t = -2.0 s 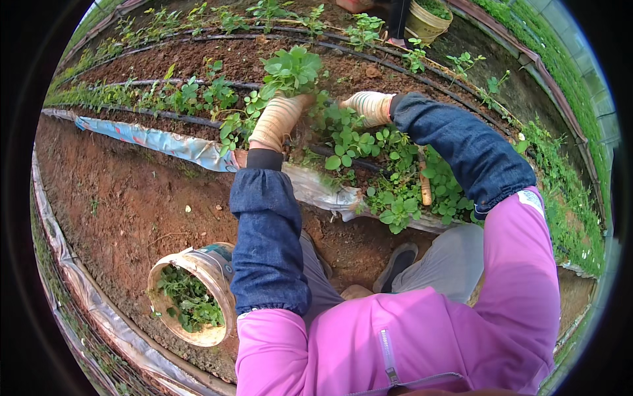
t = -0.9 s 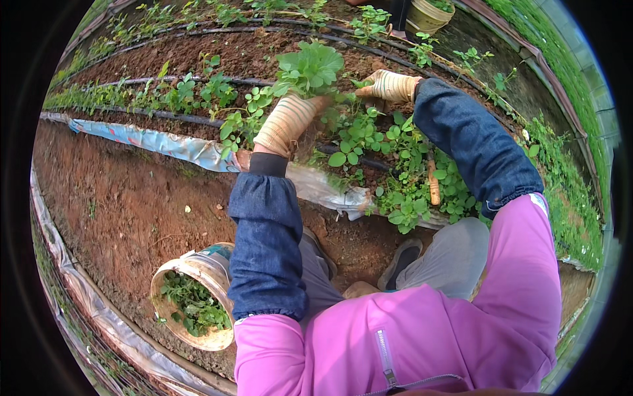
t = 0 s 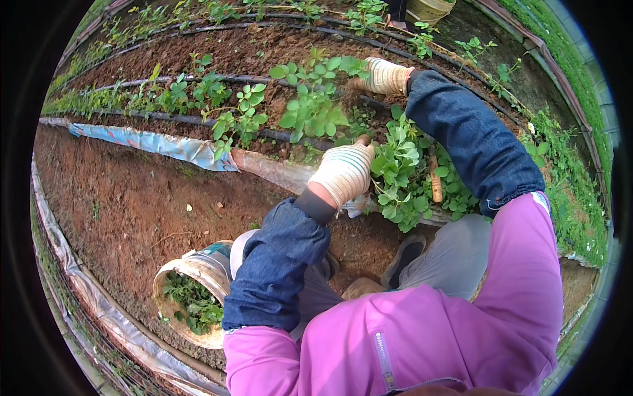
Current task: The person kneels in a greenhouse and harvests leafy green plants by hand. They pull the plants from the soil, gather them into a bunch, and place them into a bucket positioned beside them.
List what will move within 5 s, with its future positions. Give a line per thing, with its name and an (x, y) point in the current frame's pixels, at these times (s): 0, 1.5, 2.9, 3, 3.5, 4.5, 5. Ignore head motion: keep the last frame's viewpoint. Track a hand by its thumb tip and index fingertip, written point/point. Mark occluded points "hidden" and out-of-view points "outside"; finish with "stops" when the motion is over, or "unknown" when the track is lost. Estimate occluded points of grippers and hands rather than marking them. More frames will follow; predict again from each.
bunch of leafy green plants: (394, 158) (401, 162) (400, 167) (402, 169) (407, 171) (402, 170) (402, 168)
left hand: (361, 167)/(372, 147) (361, 171)/(376, 145) (389, 174)/(396, 151) (391, 177)/(400, 154) (385, 175)/(401, 154) (381, 171)/(388, 158) (380, 169)/(382, 158)
right hand: (356, 87)/(362, 87) (354, 116)/(367, 115) (361, 104)/(362, 101) (354, 92)/(358, 90) (341, 88)/(335, 78) (324, 37)/(327, 28) (326, 35)/(332, 30)

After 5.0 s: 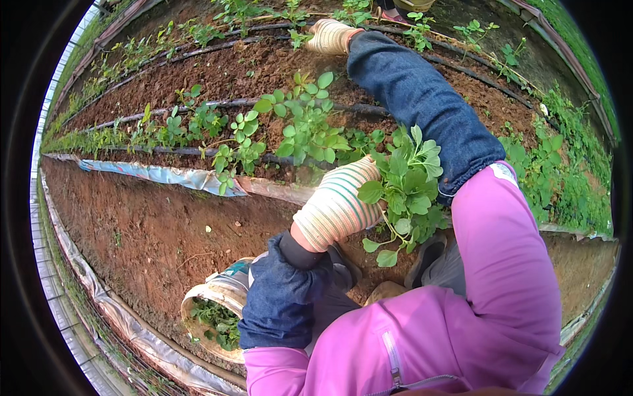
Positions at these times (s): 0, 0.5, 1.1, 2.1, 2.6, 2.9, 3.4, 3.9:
bunch of leafy green plants: (405, 184) (444, 243) (340, 117) (337, 90) (334, 91) (303, 81) (275, 93) (259, 94)
left hand: (383, 189)/(384, 176) (411, 250)/(418, 237) (334, 152)/(336, 139) (342, 123)/(342, 110) (345, 125)/(333, 116) (305, 124)/(315, 105) (297, 129)/(304, 120) (280, 109)/(292, 105)
right hand: (309, 44)/(314, 38) (332, 67)/(338, 59) (423, 54)/(434, 67) (382, 169)/(381, 163) (378, 176)/(393, 164) (341, 180)/(341, 158) (335, 166)/(332, 156) (412, 98)/(399, 114)

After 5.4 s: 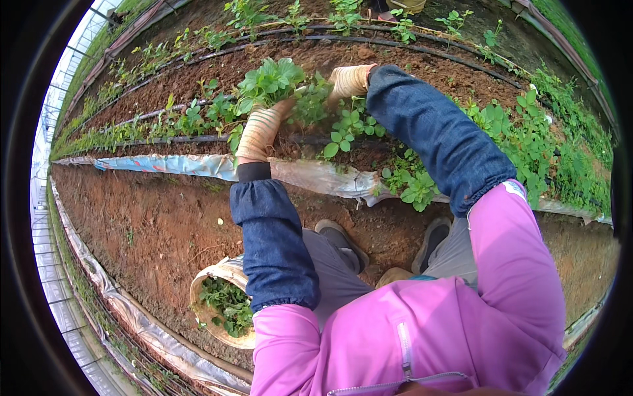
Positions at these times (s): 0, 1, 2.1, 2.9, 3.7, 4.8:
bunch of leafy green plants: (271, 84) (280, 80) (250, 73) (179, 105) (234, 163) (238, 121)
left hand: (286, 103)/(294, 98) (297, 105)/(295, 104) (270, 103)/(279, 90) (209, 112)/(217, 98) (247, 165)/(242, 161) (246, 132)/(241, 128)
right hand: (330, 104)/(335, 93) (307, 99)/(307, 92) (326, 131)/(329, 115) (346, 46)/(347, 54) (280, 138)/(296, 129) (281, 121)/(282, 109)

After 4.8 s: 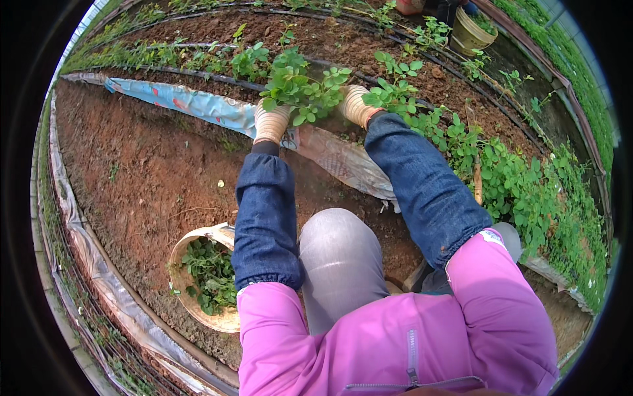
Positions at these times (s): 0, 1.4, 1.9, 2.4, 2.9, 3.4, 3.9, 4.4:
bunch of leafy green plants: (287, 87) (323, 111) (349, 104) (355, 124) (322, 101) (352, 102) (378, 118) (404, 91)
left hand: (293, 100)/(287, 96) (328, 133)/(320, 129) (329, 118)/(323, 117) (342, 138)/(335, 127) (324, 121)/(327, 112) (347, 118)/(344, 116) (352, 139)/(350, 135) (420, 114)/(417, 114)
right hand: (334, 102)/(336, 92) (370, 133)/(377, 131) (379, 142)/(387, 136) (379, 152)/(376, 143) (400, 147)/(401, 144) (449, 174)/(442, 175) (450, 196)/(445, 193) (451, 162)/(458, 143)

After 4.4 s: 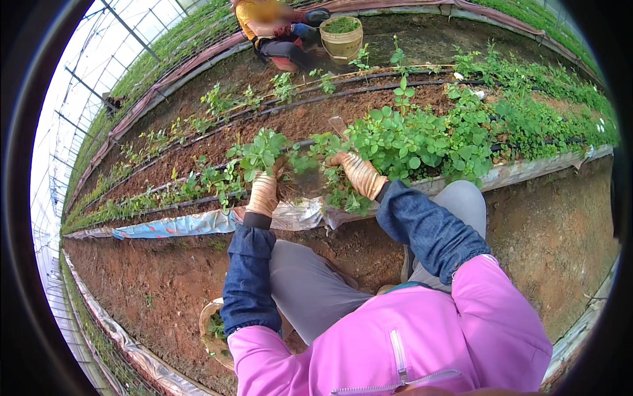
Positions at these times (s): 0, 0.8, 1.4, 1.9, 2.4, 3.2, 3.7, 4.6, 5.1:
bunch of leafy green plants: (263, 152) (187, 212) hidden hidden hidden hidden hidden hidden hidden
narrow trowel with wooden handle: (345, 137) (345, 137) (345, 137) (345, 137) (345, 137) (345, 137) (345, 137) (345, 137) (360, 146)
left hand: (280, 158)/(285, 157) (196, 225)/(205, 221) (263, 220)/(231, 161) (320, 178)/(305, 116) (324, 185)/(329, 159) (324, 190)/(326, 194) (309, 188)/(304, 189) (336, 203)/(317, 176) (357, 198)/(345, 164)
right hand: (341, 167)/(341, 149) (390, 104)/(380, 95) (411, 127)/(392, 84) (412, 129)/(384, 87) (386, 149)/(357, 116) (365, 209)/(359, 205) (361, 189)/(358, 190) (370, 161)/(378, 169) (372, 172)/(369, 156)

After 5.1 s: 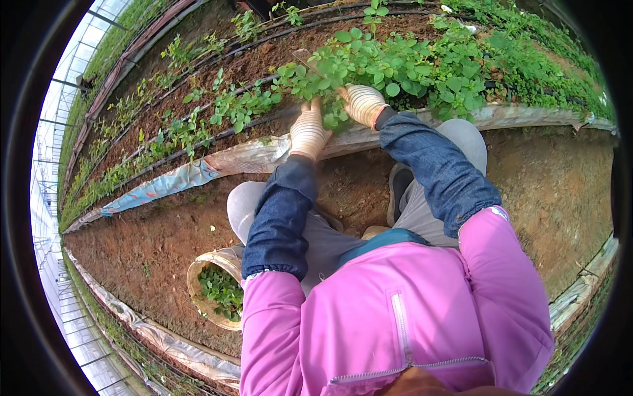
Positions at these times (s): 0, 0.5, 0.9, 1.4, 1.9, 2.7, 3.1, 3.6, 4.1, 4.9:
narrow trowel with wooden handle: (329, 78) (342, 79) (373, 96) (401, 130) (394, 119) (392, 121) (390, 120) (387, 119) (381, 120) (386, 107)
left hand: (329, 134)/(313, 98) (338, 126)/(330, 93) (338, 109)/(337, 97) (336, 106)/(329, 96) (336, 106)/(328, 95) (332, 109)/(326, 98) (338, 107)/(329, 97) (350, 104)/(331, 92) (350, 101)/(334, 95) (295, 82)/(296, 84)
right hand: (344, 104)/(340, 88) (336, 67)/(344, 86) (393, 114)/(395, 121) (420, 137)/(429, 136) (407, 128)/(416, 127) (406, 129)/(418, 131) (409, 128)/(418, 127) (410, 129)/(415, 126) (395, 125)/(401, 124) (402, 109)/(407, 108)

